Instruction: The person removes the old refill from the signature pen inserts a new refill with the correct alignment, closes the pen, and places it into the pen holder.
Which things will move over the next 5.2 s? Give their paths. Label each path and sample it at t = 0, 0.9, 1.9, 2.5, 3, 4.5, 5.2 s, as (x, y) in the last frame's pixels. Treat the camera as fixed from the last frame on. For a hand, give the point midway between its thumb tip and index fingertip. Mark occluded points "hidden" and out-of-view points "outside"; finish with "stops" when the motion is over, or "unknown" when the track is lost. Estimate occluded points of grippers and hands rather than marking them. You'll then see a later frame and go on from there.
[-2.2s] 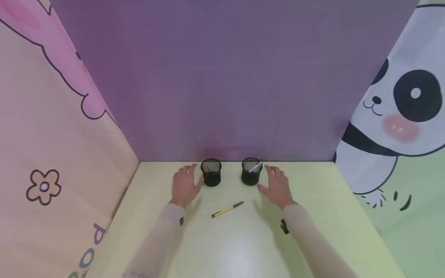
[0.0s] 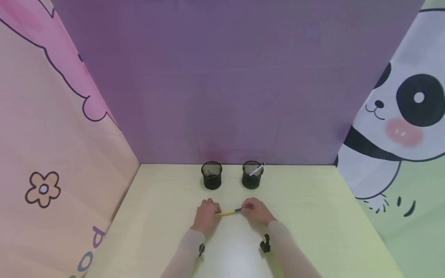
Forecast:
yellow pen barrel: (225, 213) (225, 204) (227, 199) stops
dark gray pen grip section: (239, 209) (240, 203) (243, 197) stops
left hand: (222, 214) (222, 203) (223, 198) stops
right hand: (243, 209) (245, 204) (249, 196) stops

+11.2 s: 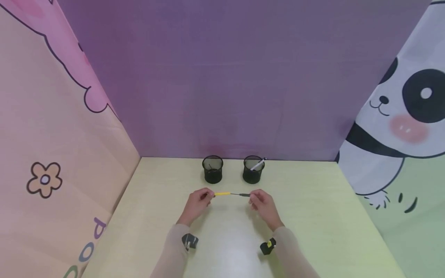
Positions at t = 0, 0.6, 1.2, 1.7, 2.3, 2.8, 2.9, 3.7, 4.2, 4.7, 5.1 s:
yellow pen barrel: (219, 194) (216, 194) (218, 199) (217, 202) stops
left hand: (215, 194) (211, 194) (214, 199) (214, 199) (214, 203) (214, 204) (214, 204) (218, 196) (222, 193) (224, 195) (224, 196)

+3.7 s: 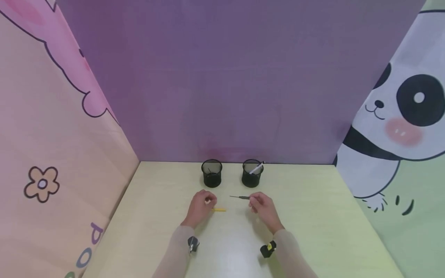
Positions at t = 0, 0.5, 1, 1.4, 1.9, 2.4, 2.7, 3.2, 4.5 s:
thin pen refill: (236, 197) (234, 198) (234, 199) (233, 200) (232, 200) (229, 199) (227, 199) stops

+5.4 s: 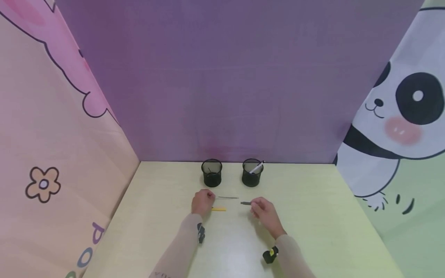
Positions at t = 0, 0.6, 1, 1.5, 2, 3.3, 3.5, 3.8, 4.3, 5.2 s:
thin pen refill: hidden hidden hidden hidden hidden hidden hidden (208, 167) (207, 164) (217, 187)
left hand: (215, 196) (215, 197) (214, 195) (208, 175) (208, 168) (208, 171) (206, 169) (202, 165) (200, 166) (207, 188)

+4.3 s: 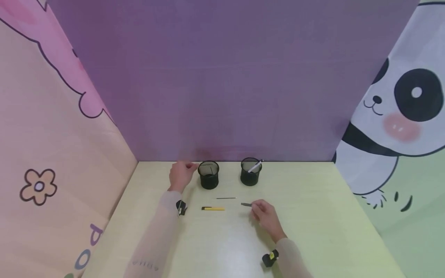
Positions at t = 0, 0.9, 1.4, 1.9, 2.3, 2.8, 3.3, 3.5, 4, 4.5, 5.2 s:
thin pen refill: (205, 164) (215, 187) (219, 194) (222, 196) (223, 198) (225, 199) (226, 200) (226, 200) (230, 201) stops
left hand: (198, 166) (205, 187) (210, 193) (212, 197) (214, 198) (215, 198) (216, 199) (216, 199) (220, 201) (224, 201) (226, 203)

